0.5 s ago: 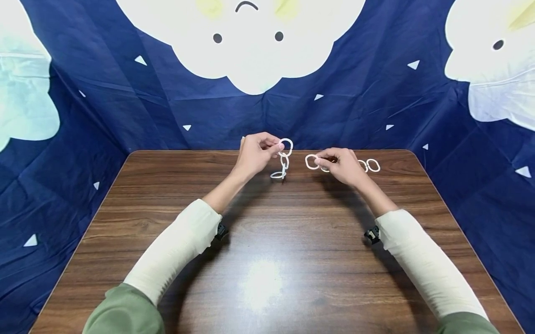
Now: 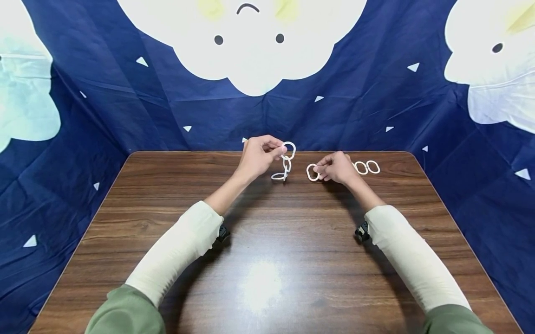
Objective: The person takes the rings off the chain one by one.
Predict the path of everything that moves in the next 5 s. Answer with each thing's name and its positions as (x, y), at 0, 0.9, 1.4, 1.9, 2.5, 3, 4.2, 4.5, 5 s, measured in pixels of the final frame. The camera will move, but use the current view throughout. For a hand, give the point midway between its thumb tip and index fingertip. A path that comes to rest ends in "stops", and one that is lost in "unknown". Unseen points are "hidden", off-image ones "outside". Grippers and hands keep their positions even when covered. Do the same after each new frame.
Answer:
white plastic ring: (288, 150) (289, 152) (290, 153) (292, 154) (291, 154) (294, 155) (293, 159) (292, 160) (298, 161)
left hand: (278, 147) (279, 149) (279, 150) (282, 150) (281, 151) (283, 151) (284, 156) (282, 156) (280, 161)
right hand: (308, 169) (309, 174) (302, 182) (295, 183) (296, 175) (295, 151) (288, 156) stops

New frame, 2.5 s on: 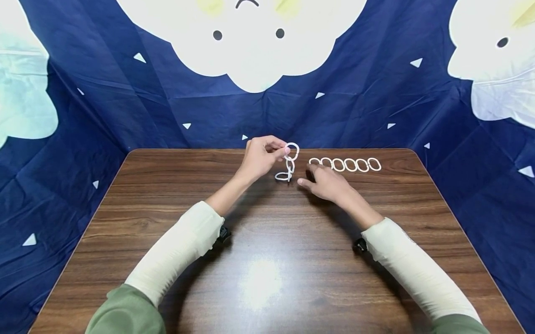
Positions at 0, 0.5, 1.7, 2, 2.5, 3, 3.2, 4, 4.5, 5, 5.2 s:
white plastic ring: (292, 151) (294, 153) (293, 157) (293, 158) (298, 159) (297, 157) (298, 156) (299, 161) (305, 162) (307, 177) (305, 179)
left hand: (281, 148) (284, 149) (284, 154) (282, 153) (280, 159) (283, 162) (282, 160) (280, 150) stops
right hand: (296, 173) (296, 149) (288, 154) (289, 153) (291, 152) (293, 150) (294, 149) (294, 155) (301, 155) (304, 171) (302, 173)

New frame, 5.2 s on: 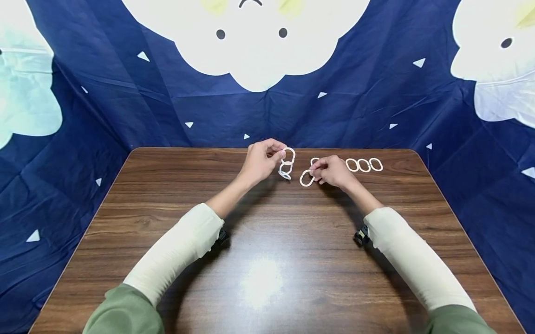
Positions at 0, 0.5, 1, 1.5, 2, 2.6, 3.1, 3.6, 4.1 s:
white plastic ring: (307, 178) (306, 170) (304, 167) stops
left hand: (279, 150) (280, 151) (280, 150) (282, 149) (280, 149) (280, 149) (282, 150) (277, 153) (282, 164)
right hand: (304, 172) (300, 164) (299, 159) (299, 158) (297, 154) (291, 151) (284, 151) stops

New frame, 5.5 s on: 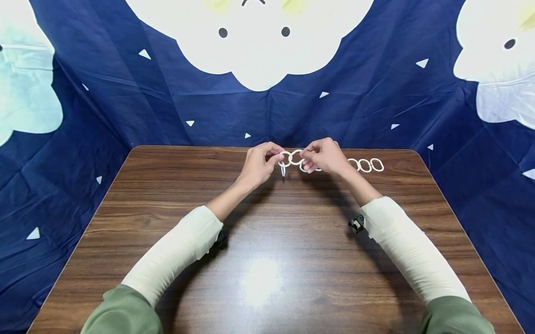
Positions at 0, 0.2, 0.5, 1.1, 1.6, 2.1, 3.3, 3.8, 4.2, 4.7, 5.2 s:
white plastic ring: (297, 157) (298, 158) (298, 158) (312, 153) (304, 159) (294, 164) stops
right hand: (294, 155) (295, 156) (297, 157) (309, 152) (300, 155) (290, 157) (288, 150) (285, 144) (278, 150) (278, 153) (282, 150)

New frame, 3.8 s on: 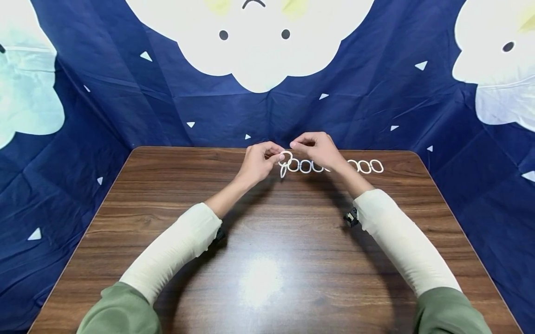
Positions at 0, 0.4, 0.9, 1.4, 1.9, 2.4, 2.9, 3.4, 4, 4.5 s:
white plastic ring: (285, 159) (284, 159) (285, 160) (288, 158) (288, 156) (287, 155) (290, 161) (290, 157) (295, 166) (281, 170)
white plastic ring: (283, 170) (283, 170) (283, 172) (284, 169) (283, 167) (282, 166) (284, 164) (283, 163) (275, 168) (265, 168)
left hand: (277, 153) (276, 153) (276, 155) (275, 155) (277, 162) (273, 164) (275, 164) (275, 164) (265, 165) (254, 167)
right hand: (285, 145) (278, 152) (278, 154) (282, 151) (284, 151) (285, 150) (288, 157) (292, 156) (295, 164) (278, 172)

